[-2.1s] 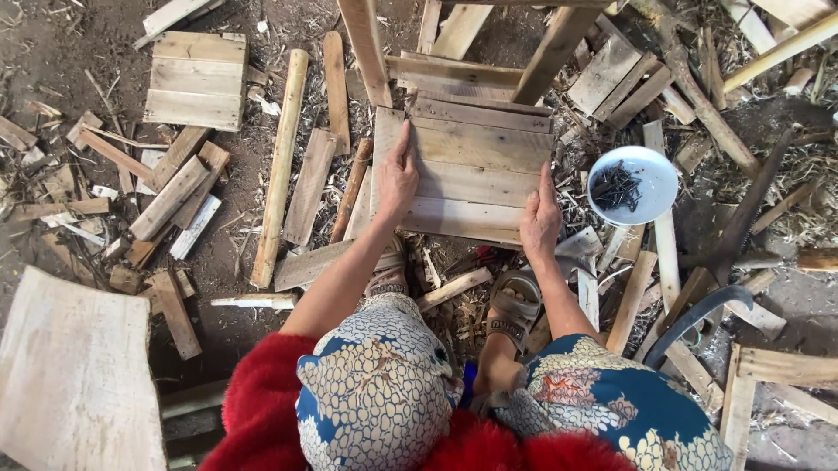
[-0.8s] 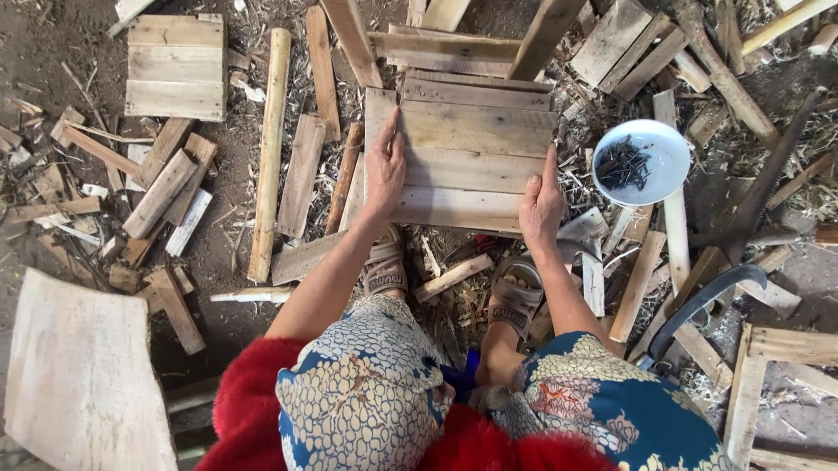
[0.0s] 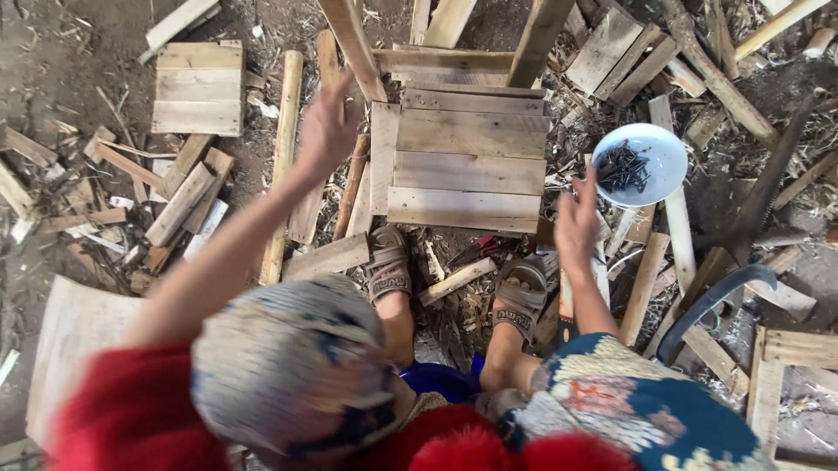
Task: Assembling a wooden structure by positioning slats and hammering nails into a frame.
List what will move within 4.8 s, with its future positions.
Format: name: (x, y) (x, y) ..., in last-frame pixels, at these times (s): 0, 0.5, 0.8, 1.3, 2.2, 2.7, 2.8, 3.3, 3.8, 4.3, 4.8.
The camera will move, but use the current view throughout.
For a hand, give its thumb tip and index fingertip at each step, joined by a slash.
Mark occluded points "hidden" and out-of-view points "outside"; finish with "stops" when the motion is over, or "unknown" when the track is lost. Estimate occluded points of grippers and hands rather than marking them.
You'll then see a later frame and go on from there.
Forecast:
small dark nail: hidden hidden hidden hidden hidden (631, 160) (592, 166) (556, 155) stops
left hand: (355, 101)/(351, 68) (516, 159)/(526, 121) (514, 154)/(517, 117) (518, 155)/(521, 115) (518, 153)/(520, 112) (519, 150)/(521, 109) (519, 150)/(522, 109) (514, 147)/(515, 108) (407, 134)/(389, 115) (405, 139)/(402, 127) (404, 139)/(402, 127)
right hand: (566, 193)/(595, 164) (630, 254)/(632, 236) (647, 230)/(651, 219) (655, 188)/(654, 183) (649, 184)/(649, 185) (636, 158)/(644, 144) (593, 169)/(599, 158) (559, 161)/(564, 158) (557, 161)/(557, 160) (552, 167)/(552, 167) (558, 160)/(559, 162)

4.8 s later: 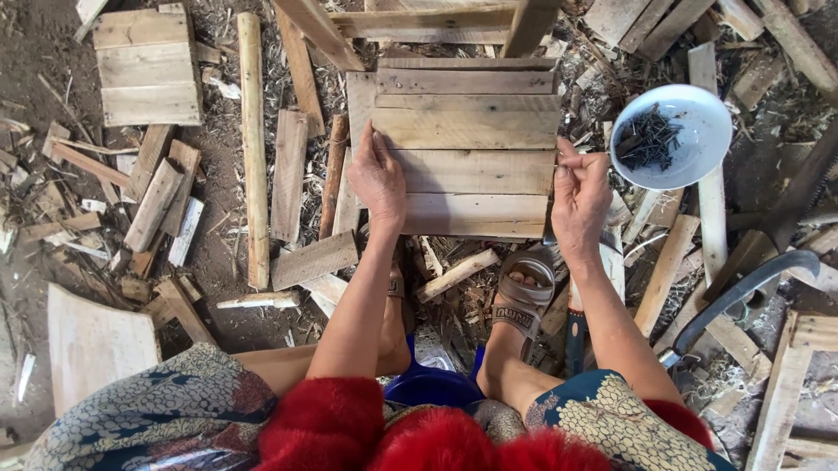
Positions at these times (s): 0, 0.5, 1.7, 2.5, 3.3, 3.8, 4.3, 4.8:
claw hammer: (575, 309) (575, 309) (575, 309) (575, 309) (575, 309) (575, 309) (577, 273) (628, 250)
small dark nail: (558, 164) (561, 161) (562, 161) (559, 152) (546, 141) (549, 143) stops
left hand: (375, 136)/(372, 119) (375, 136)/(371, 117) (513, 164)/(510, 111) (509, 160)/(527, 126) (525, 131)/(532, 132) (544, 150)/(540, 143) stops
right hand: (562, 165)/(563, 167) (566, 160)/(567, 164) (567, 165)/(570, 168) (566, 148)/(571, 145) (553, 140)/(551, 143) (585, 149)/(584, 130) (568, 275)/(586, 269) (606, 248)/(620, 261)

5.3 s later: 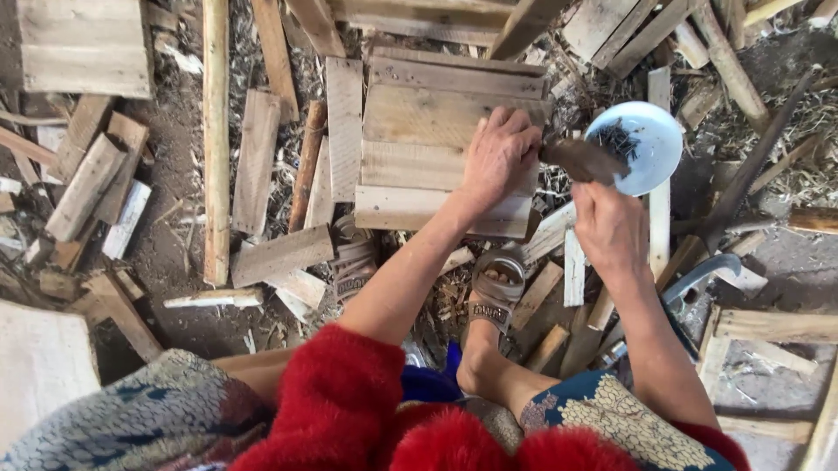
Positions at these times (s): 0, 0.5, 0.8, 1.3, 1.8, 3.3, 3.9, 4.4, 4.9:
claw hammer: (589, 173) (603, 161) (603, 158) (625, 165) (612, 172) (612, 184) (601, 182) (618, 166) (629, 178)
left hand: (534, 149)/(530, 149) (536, 149)/(529, 151) (536, 147)/(529, 153) (536, 149)/(528, 152) (522, 139)/(523, 137) (528, 149)/(535, 153) (531, 180)/(542, 144) (529, 180)/(543, 143) (509, 170)/(519, 132)
right hand: (580, 188)/(577, 209) (594, 180)/(586, 200) (584, 183)/(583, 198) (599, 180)/(596, 187) (588, 188)/(588, 204) (583, 190)/(584, 192) (583, 200)/(582, 195) (590, 172)/(590, 181) (604, 190)/(604, 194)

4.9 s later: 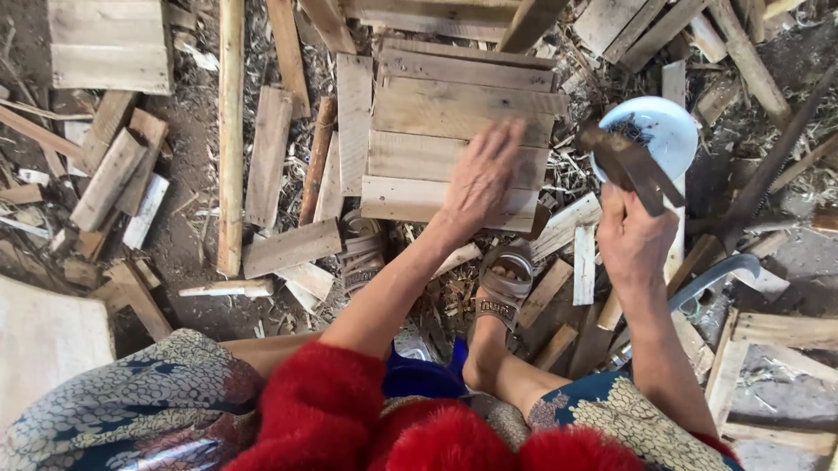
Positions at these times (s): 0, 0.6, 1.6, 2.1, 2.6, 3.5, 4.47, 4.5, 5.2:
claw hammer: (630, 171) (585, 178) (581, 180) (583, 210) (523, 186) (641, 171) (622, 197) (622, 196) (524, 175)
left hand: (513, 166)/(523, 128) (427, 121)/(384, 89) (523, 141)/(540, 104) (509, 134)/(506, 88) (521, 148)/(511, 93) (502, 133)/(517, 92) (537, 164)/(553, 143) (537, 164)/(553, 143) (506, 135)/(512, 87)
right hand: (608, 186)/(608, 191) (580, 151)/(584, 153) (573, 165)/(574, 162) (580, 204)/(575, 203) (514, 205)/(522, 196) (626, 172)/(617, 198) (608, 193)/(596, 203) (606, 194)/(595, 204) (512, 183)/(523, 181)

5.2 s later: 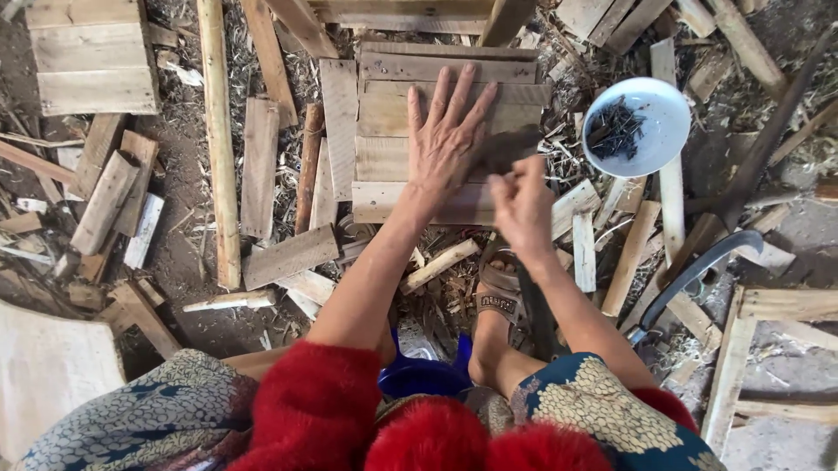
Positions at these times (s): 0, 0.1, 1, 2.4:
claw hammer: (511, 170) (507, 170) (555, 172) (562, 172)
left hand: (491, 130)/(493, 82) (502, 141)/(490, 84) (368, 123)/(355, 112) (360, 123)/(358, 126)
right hand: (499, 179)/(510, 177) (491, 182)/(502, 181) (531, 178)/(536, 136) (537, 180)/(543, 123)

